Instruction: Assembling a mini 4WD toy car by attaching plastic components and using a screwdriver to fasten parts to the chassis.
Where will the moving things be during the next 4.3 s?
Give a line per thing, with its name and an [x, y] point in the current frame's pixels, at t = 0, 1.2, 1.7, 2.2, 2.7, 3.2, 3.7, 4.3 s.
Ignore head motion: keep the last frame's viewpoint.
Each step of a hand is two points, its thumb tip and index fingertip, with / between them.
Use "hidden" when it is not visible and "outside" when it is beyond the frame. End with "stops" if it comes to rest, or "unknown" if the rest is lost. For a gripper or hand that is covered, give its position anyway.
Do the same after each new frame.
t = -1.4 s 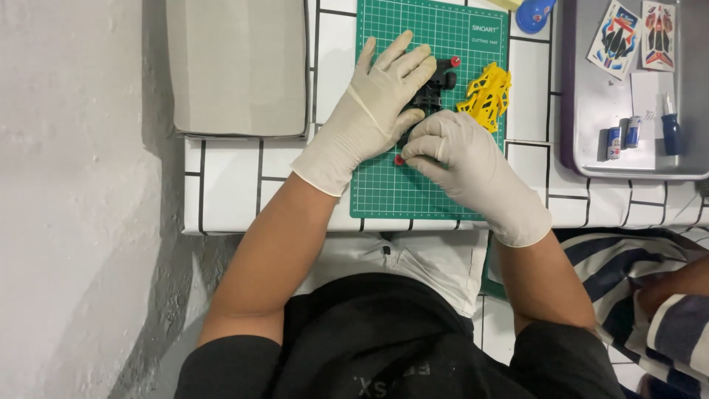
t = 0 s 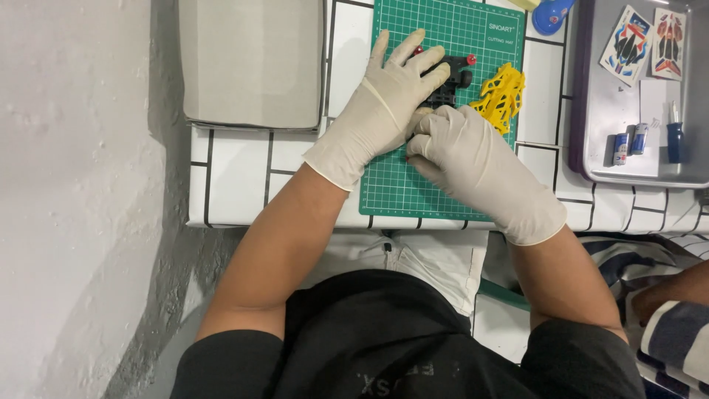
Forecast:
left hand: [432, 109]/[446, 69] [433, 105]/[447, 72] [432, 104]/[447, 70] [429, 113]/[447, 70] [431, 112]/[447, 71] [432, 113]/[447, 72] [441, 101]/[463, 56] [492, 101]/[498, 100]
right hand: [413, 152]/[417, 156] [412, 157]/[423, 157] [409, 153]/[423, 154] [414, 167]/[423, 155] [407, 169]/[402, 168] [396, 176]/[389, 175] [438, 146]/[435, 151] [489, 111]/[490, 106]

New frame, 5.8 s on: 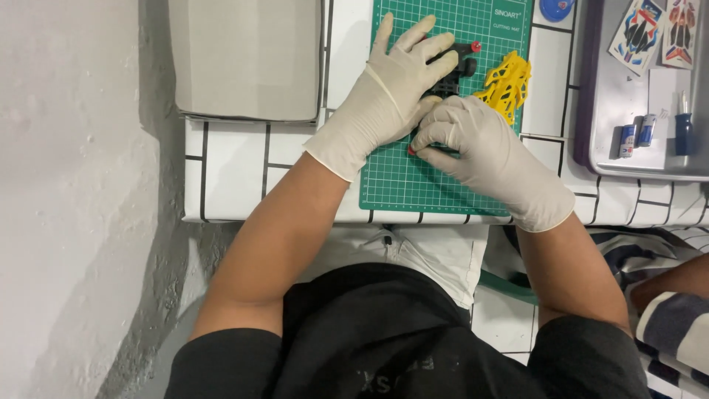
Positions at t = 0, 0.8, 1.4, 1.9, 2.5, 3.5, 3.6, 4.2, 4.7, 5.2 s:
left hand: [436, 97]/[453, 57] [432, 88]/[453, 61] [435, 95]/[453, 63] [424, 89]/[453, 67] [431, 92]/[453, 66] [432, 96]/[455, 64] [432, 96]/[456, 63] [435, 94]/[457, 64] [457, 96]/[467, 63] [473, 96]/[472, 62]
right hand: [415, 149]/[418, 150] [412, 144]/[415, 148] [416, 129]/[430, 154] [437, 126]/[434, 157] [423, 153]/[424, 146] [424, 132]/[440, 158] [423, 134]/[442, 159] [447, 132]/[444, 162] [699, 123]/outside [679, 140]/[689, 136]

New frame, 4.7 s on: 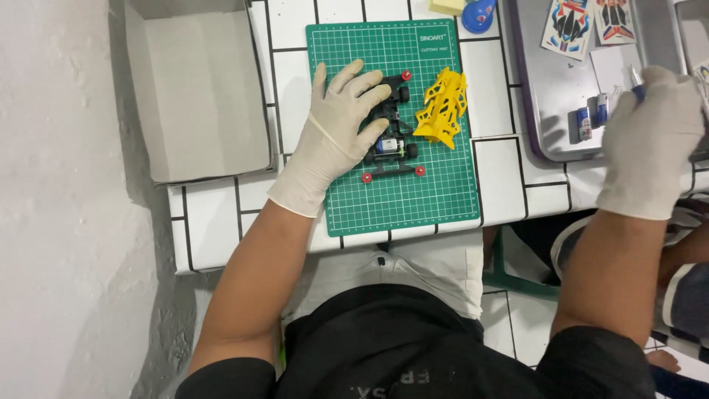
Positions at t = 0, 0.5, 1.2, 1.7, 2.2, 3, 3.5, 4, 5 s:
blue-handled screwdriver: [641, 95] [639, 100] [484, 40] [431, 66] [431, 65] [431, 67] [430, 68] [430, 65] [444, 64]
left hand: [386, 120]/[390, 91] [402, 118]/[395, 89] [402, 91]/[403, 92] [404, 95]/[402, 92] [404, 96]/[403, 93] [404, 95]/[405, 92] [404, 98]/[404, 95] [403, 97]/[407, 93] [412, 91]/[410, 91]
right hand: [637, 95]/[647, 71] [644, 111]/[655, 105] [485, 39]/outside [431, 67]/[436, 23] [431, 67]/[434, 25] [429, 67]/[428, 30] [420, 68]/[427, 34] [440, 52]/[432, 32] [457, 54]/[455, 25]

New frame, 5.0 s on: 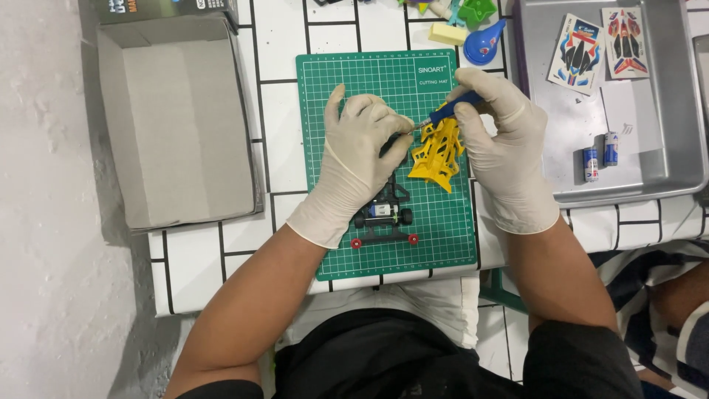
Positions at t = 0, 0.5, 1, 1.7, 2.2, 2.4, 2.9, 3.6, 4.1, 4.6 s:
blue-handled screwdriver: [448, 110] [449, 112] [454, 116] [446, 114] [440, 117] [435, 118] [432, 119] stops
right hand: [461, 102]/[460, 74] [464, 104]/[462, 79] [456, 120]/[472, 79] [442, 124]/[453, 82] [440, 125]/[444, 88] [437, 128]/[436, 92] [434, 127]/[431, 95] stops

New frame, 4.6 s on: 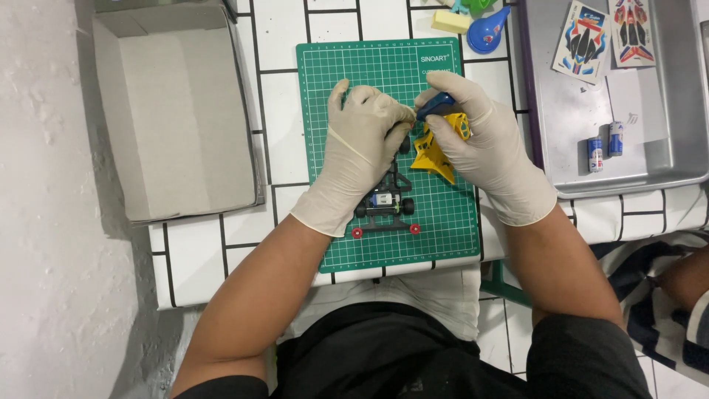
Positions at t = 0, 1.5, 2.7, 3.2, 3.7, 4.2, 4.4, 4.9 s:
blue-handled screwdriver: [432, 105] [431, 104] [431, 113] [437, 111] [438, 117] [435, 121] [434, 124] [446, 113]
right hand: [434, 117]/[431, 80] [430, 108]/[426, 74] [429, 113]/[425, 89] [434, 117]/[428, 87] [433, 122]/[432, 98] [432, 132]/[436, 115] [431, 132]/[438, 123] [425, 115]/[449, 122]

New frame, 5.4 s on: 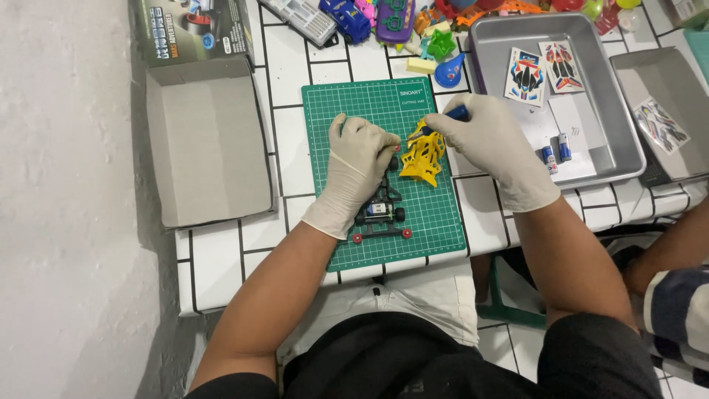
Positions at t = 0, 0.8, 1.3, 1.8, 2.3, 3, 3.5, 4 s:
blue-handled screwdriver: [445, 120] [398, 133] [367, 139] [362, 140] [357, 139] hidden hidden hidden
left hand: [394, 147]/[395, 144] [349, 152]/[342, 131] [360, 167]/[344, 143] [360, 167]/[345, 145] [359, 167]/[345, 144] [361, 167]/[344, 147] stops
right hand: [425, 122]/[440, 128] [396, 138]/[393, 122] [367, 142]/[361, 134] [362, 144]/[357, 137] [357, 145]/[355, 139] [349, 146]/[352, 140] [352, 138]/[352, 133] [348, 127]/[363, 127]

